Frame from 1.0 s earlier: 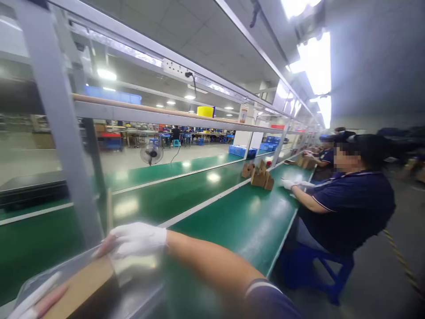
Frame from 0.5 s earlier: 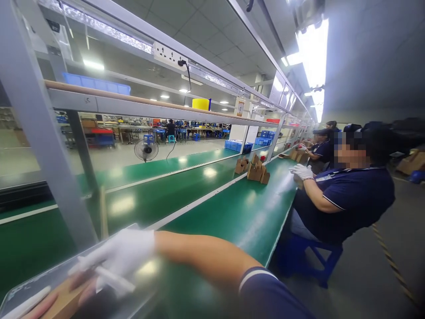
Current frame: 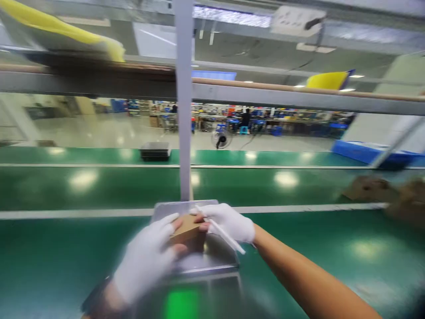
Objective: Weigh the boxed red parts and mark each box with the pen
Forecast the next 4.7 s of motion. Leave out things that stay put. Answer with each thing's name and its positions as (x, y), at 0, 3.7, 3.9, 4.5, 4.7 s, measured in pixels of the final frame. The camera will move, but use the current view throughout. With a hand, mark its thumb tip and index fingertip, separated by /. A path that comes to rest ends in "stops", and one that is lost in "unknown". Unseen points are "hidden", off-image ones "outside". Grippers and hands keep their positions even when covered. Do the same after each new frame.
small closed cardboard box: (188, 232) hidden (70, 226) stops
right hand: (198, 227)/(193, 223) (237, 223)/(235, 222) (235, 224)/(233, 223) (232, 244)/(230, 240) (234, 252)/(229, 248)

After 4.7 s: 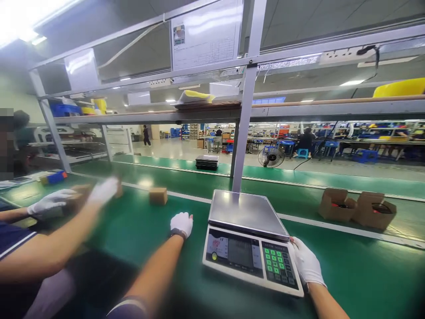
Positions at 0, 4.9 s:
left hand: (192, 215)/(187, 220) (203, 209)/(200, 218)

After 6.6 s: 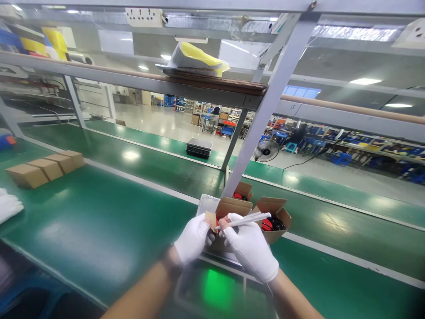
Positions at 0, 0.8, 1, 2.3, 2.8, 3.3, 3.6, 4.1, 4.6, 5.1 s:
white pen: (244, 221) (252, 222) (294, 246) hidden hidden (252, 220) (241, 211) (239, 209) (239, 209) (305, 233)
cardboard box with red part: (272, 220) (272, 220) (272, 220) (265, 221) (231, 221) (227, 218) (225, 217) (224, 215) (224, 215) (234, 222)
left hand: (211, 217)/(215, 227) (211, 217)/(213, 230) (216, 224)/(212, 215) (162, 227)/(159, 230) (215, 211)/(212, 226) (213, 210)/(214, 223) (212, 209)/(213, 224) (211, 209)/(212, 224) (211, 210)/(213, 224) (233, 243)/(224, 212)
right hand: (223, 219)/(225, 232) (226, 220)/(229, 233) (254, 228)/(251, 234) (285, 223)/(282, 224) (246, 226)/(245, 227) (227, 214)/(224, 226) (222, 211)/(222, 223) (221, 211)/(223, 224) (221, 210)/(223, 223) (276, 206)/(268, 200)

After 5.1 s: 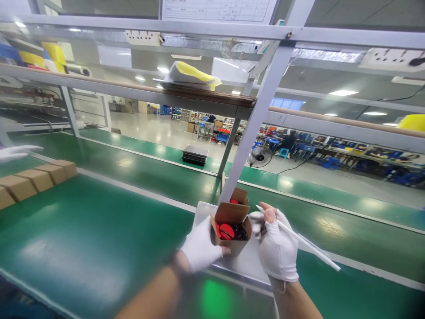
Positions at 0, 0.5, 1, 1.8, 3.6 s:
white pen: (299, 237) hidden hidden hidden (240, 214)
cardboard box with red part: (231, 229) (128, 211) (121, 209) stops
cardboard box with red part: (239, 197) (239, 197) (234, 211) (227, 231) (226, 221)
left hand: (231, 251)/(221, 220) (134, 220)/(123, 217) (165, 229)/(163, 236) (168, 229)/(164, 237) (215, 216)/(217, 228)
right hand: (270, 211)/(262, 206) (277, 217)/(275, 217) unknown

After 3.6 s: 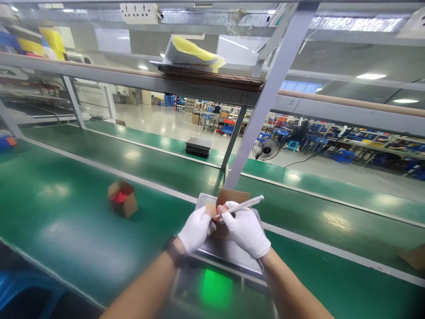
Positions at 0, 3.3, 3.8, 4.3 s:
cardboard box with red part: hidden (306, 219) (306, 219) (289, 204)
right hand: (222, 207)/(225, 219) (289, 263)/(283, 257) (305, 234)/(304, 236) (311, 201)/(309, 209)

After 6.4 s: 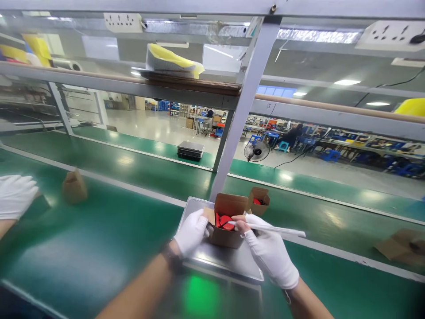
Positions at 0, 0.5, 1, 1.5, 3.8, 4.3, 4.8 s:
white pen: (268, 229) (244, 213) (245, 214) (244, 213) hidden hidden hidden
cardboard box with red part: (258, 201) (258, 201) (258, 201) (258, 201) (258, 201) (258, 201) (229, 224)
cardboard box with red part: (402, 248) (402, 248) (402, 248) (402, 248) (402, 248) (328, 232) (273, 219)
right hand: (240, 223)/(233, 219) (224, 212)/(226, 227) (224, 212)/(226, 226) (225, 213)/(227, 227) (288, 208)/(290, 208) unknown

